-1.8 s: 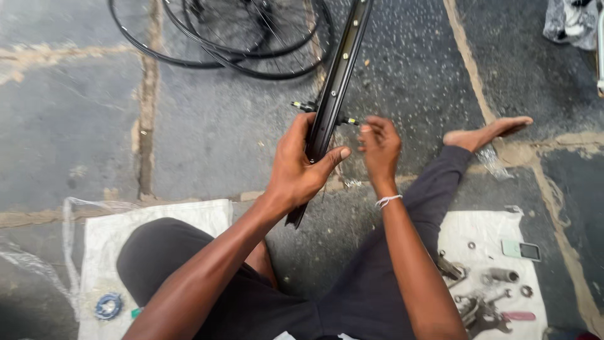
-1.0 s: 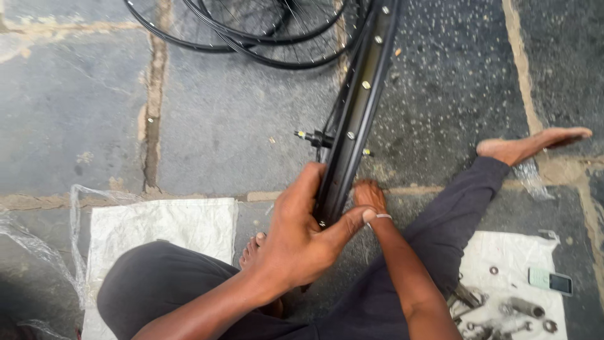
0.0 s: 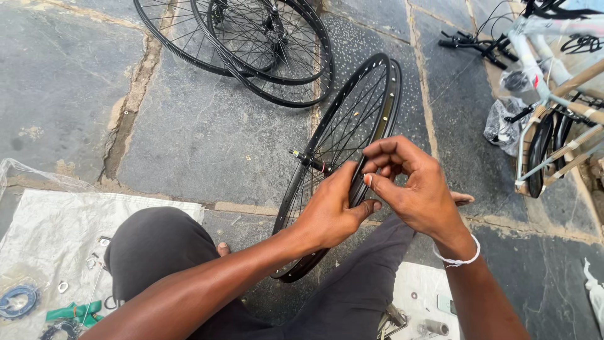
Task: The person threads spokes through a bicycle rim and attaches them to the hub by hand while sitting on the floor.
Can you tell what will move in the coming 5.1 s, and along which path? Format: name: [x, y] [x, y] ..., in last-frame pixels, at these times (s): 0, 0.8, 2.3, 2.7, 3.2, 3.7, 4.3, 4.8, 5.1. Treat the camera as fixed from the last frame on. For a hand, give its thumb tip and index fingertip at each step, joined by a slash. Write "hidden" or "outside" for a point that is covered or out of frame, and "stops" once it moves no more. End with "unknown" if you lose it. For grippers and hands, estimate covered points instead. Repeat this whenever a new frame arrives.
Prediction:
black spoked bicycle wheel: [338, 162] [340, 150] [349, 154] [351, 156] [344, 153] [347, 145] [350, 146] [350, 147] [352, 153]
left hand: [378, 206]/[366, 174] [356, 165]/[351, 139] [351, 166]/[348, 138] [352, 167]/[350, 140] [349, 164]/[346, 137] [342, 188]/[323, 174] [341, 203]/[328, 178] [340, 204]/[336, 167] [347, 194]/[333, 179]
right hand: [368, 179]/[368, 154] [355, 172]/[344, 155] [348, 171]/[335, 160] [345, 180]/[338, 158] [347, 156]/[330, 151] [315, 183]/[315, 175] [309, 166]/[309, 173] [323, 186]/[326, 169] [360, 184]/[359, 181]

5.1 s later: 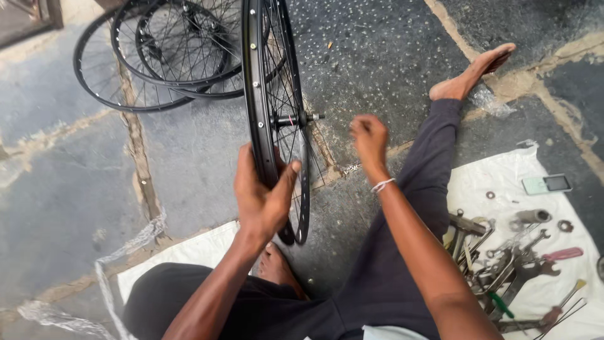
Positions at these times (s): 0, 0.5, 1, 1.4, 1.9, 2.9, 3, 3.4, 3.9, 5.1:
black spoked bicycle wheel: [278, 118] [267, 130] [271, 129] [271, 126] [272, 128] [270, 131] stops
small silver spoke nipple: hidden hidden hidden hidden [299, 122] [283, 134] [279, 135] [310, 109] [286, 125] hidden
left hand: [299, 161]/[276, 155] [300, 183]/[278, 186] [305, 188]/[284, 191] [309, 189]/[291, 164] [317, 153]/[293, 146] [314, 150]/[296, 139] [311, 144]/[295, 137] [323, 148]/[295, 137] [323, 148]/[296, 140] [315, 152]/[295, 136]
right hand: [354, 122]/[352, 119] [348, 173]/[348, 165] [361, 175]/[360, 170] [348, 168]/[352, 164] [309, 119]/[307, 118] [287, 133]/[290, 125] [285, 138]/[286, 125] [314, 114]/[318, 107] [290, 129]/[282, 109] [294, 139]/[303, 125]

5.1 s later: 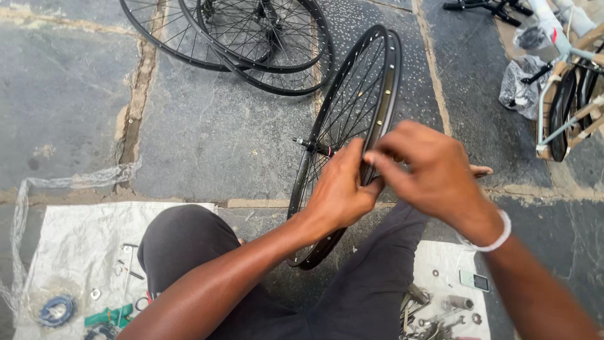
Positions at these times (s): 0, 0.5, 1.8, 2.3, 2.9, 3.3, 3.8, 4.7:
black spoked bicycle wheel: [343, 144] [349, 135] [351, 140] [351, 140] [347, 129] [351, 121] [347, 148] [352, 138]
left hand: [379, 180]/[366, 159] [383, 171]/[352, 117] [384, 177]/[354, 119] [383, 178]/[355, 120] [368, 148]/[340, 93] [366, 159]/[351, 123] [370, 183]/[350, 164] [376, 187]/[362, 156]
right hand: [377, 163]/[386, 155] [374, 149]/[351, 135] [372, 146]/[350, 132] [371, 153]/[352, 134] [374, 123]/[366, 120] [344, 136]/[343, 127] [357, 203]/[358, 199] [383, 148]/[381, 151]

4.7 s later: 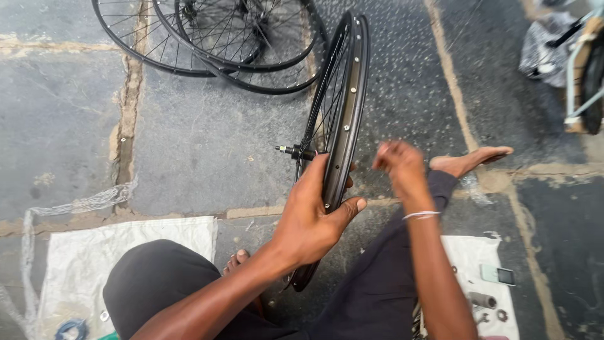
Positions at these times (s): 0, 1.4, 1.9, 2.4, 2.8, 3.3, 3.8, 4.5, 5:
left hand: [363, 201]/[346, 167] [359, 192]/[345, 157] [352, 189]/[335, 154] [355, 196]/[313, 136] [355, 202]/[313, 148] [359, 200]/[310, 142] [344, 171]/[303, 122] [323, 182]/[302, 166] [331, 191]/[309, 168]
right hand: [381, 145]/[380, 148] [361, 160]/[347, 143] [347, 146]/[332, 131] [361, 129]/[338, 132] [348, 158]/[335, 130] [353, 130]/[339, 133] [365, 117]/[367, 107] [348, 209]/[354, 203] [306, 167]/[311, 152]

